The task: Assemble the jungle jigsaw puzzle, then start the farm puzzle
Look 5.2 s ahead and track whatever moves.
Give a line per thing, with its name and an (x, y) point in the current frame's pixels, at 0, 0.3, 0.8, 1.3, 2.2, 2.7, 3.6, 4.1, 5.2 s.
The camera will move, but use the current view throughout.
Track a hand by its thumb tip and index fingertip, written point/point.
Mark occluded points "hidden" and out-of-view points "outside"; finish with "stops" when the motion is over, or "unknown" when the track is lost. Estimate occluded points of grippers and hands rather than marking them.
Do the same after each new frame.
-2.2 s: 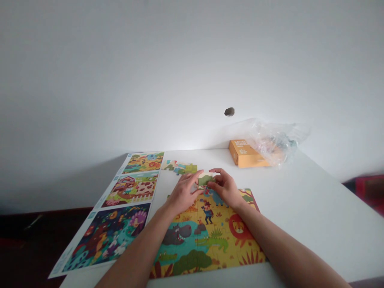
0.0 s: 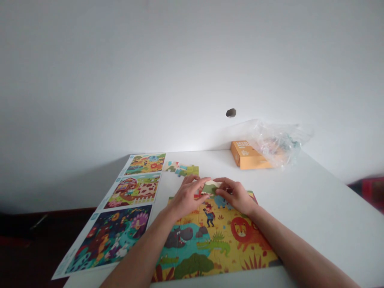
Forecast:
dark green treetop puzzle piece: (210, 188) (183, 168) (185, 170) (213, 191) (240, 177) (238, 177) (243, 180) (242, 182) (213, 196)
left hand: (207, 194)/(209, 179) (182, 171)/(178, 166) (180, 171)/(179, 166) (209, 193)/(211, 185) (208, 199)/(213, 195) (207, 199)/(213, 196) (208, 201)/(214, 198) (209, 201)/(214, 198) (194, 182)/(193, 173)
right hand: (218, 191)/(214, 183) (229, 178)/(226, 175) (253, 168)/(251, 166) (219, 193)/(219, 192) (243, 174)/(242, 172) (242, 176)/(241, 172) (246, 177)/(245, 176) (246, 179)/(245, 177) (219, 195)/(216, 190)

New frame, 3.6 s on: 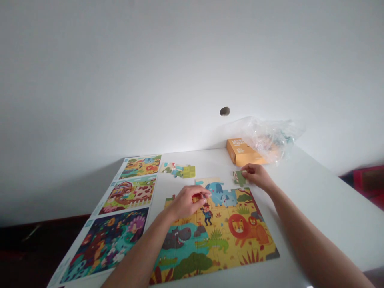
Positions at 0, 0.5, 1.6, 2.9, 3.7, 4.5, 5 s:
dark green treetop puzzle piece: (239, 178) (239, 179) (210, 195) (209, 199) stops
bright green corner puzzle piece: (189, 171) (189, 171) (189, 172) (223, 179) (240, 180) stops
left hand: (205, 200)/(211, 197) (206, 200)/(211, 197) (191, 183)/(190, 173) (215, 214)/(218, 188) (212, 213)/(219, 195) (213, 212)/(219, 194) (211, 209)/(218, 194)
right hand: (243, 174)/(242, 173) (242, 176)/(242, 175) (216, 194)/(213, 189) (224, 178)/(225, 173) (243, 184)/(241, 177) (234, 181)/(240, 171) (242, 174)/(235, 173)

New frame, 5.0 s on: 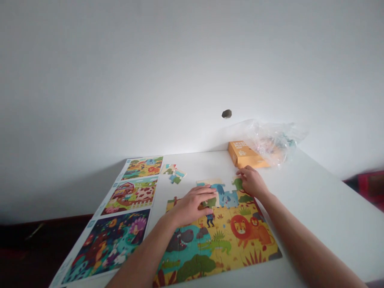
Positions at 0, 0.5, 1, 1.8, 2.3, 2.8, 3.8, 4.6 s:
dark green treetop puzzle piece: (211, 202) (202, 189) (213, 188) (211, 182) (211, 180) (209, 175) stops
puzzle piece with teal cloud: (177, 177) (177, 177) (178, 177) (180, 178) (180, 180) (186, 178) (187, 176) (171, 173)
left hand: (212, 212)/(219, 196) (199, 185)/(202, 184) (191, 179)/(192, 174) (182, 181)/(176, 175) (184, 181)/(175, 177) (183, 175)/(180, 173) (186, 175)/(183, 168) (166, 172)/(163, 167)
right hand: (243, 177)/(237, 175) (231, 180)/(227, 180) (217, 189)/(222, 195) (219, 190)/(213, 185) (218, 193)/(212, 188) (222, 184)/(217, 181) (224, 189)/(222, 181) (225, 188)/(222, 184)

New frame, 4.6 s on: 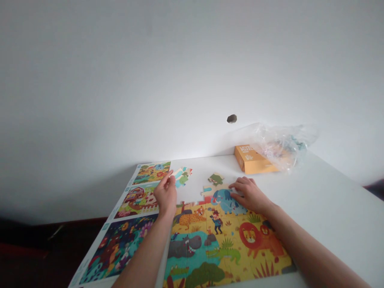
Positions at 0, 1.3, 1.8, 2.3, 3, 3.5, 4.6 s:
puzzle piece with teal cloud: (179, 178) (237, 185) (238, 187) (236, 188) stops
puzzle piece with red and teal patches: (187, 173) (187, 173) (187, 173) (187, 173) (187, 173) (187, 173) (187, 182)
left hand: (174, 176)/(171, 171) (223, 220)/(226, 203) (222, 219)/(227, 202) (224, 221)/(229, 196) (223, 221)/(228, 198) (221, 219)/(224, 196) (189, 184)/(188, 179)
right hand: (232, 193)/(230, 189) (238, 188)/(237, 183) (237, 192)/(235, 182) (220, 211)/(222, 188) (222, 208)/(226, 185) (235, 194)/(238, 179) (242, 187)/(236, 182)

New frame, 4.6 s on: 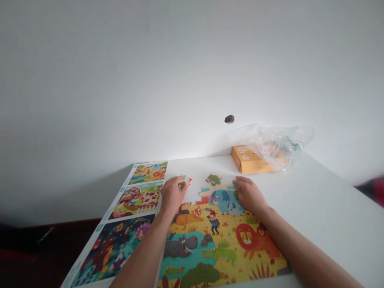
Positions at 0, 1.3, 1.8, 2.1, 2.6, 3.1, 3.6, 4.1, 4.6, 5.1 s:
left hand: (186, 184)/(185, 180) (207, 199)/(208, 180) (209, 200)/(211, 180) (211, 201)/(212, 183) (207, 195)/(206, 176) (204, 189)/(208, 178) (206, 190)/(212, 184) (209, 196)/(210, 179) (209, 198)/(207, 178) (203, 191)/(201, 176)
right hand: (239, 188)/(233, 183) (219, 201)/(216, 187) (218, 201)/(215, 186) (217, 198)/(216, 182) (218, 200)/(216, 183) (217, 202)/(215, 182) (218, 200)/(216, 177) (219, 196)/(217, 179) (220, 197)/(217, 180) (218, 212)/(216, 178)

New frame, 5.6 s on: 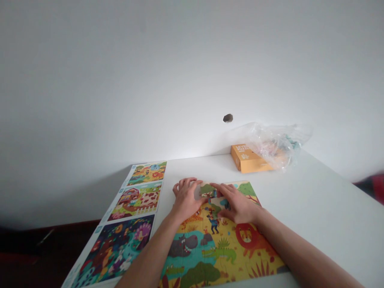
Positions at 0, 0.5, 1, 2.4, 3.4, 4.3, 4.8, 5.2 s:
dark green treetop puzzle piece: (208, 190) (213, 197) (209, 196) (212, 197) stops
left hand: (205, 198)/(202, 183) (214, 216)/(216, 189) (208, 204)/(210, 186) (197, 202)/(202, 197) (197, 199)/(203, 196) (196, 201)/(201, 200) (194, 199)/(199, 196) (189, 193)/(193, 191)
right hand: (220, 215)/(211, 185) (223, 191)/(220, 181) (221, 198)/(217, 185) (218, 205)/(212, 196) (217, 204)/(212, 195) stops

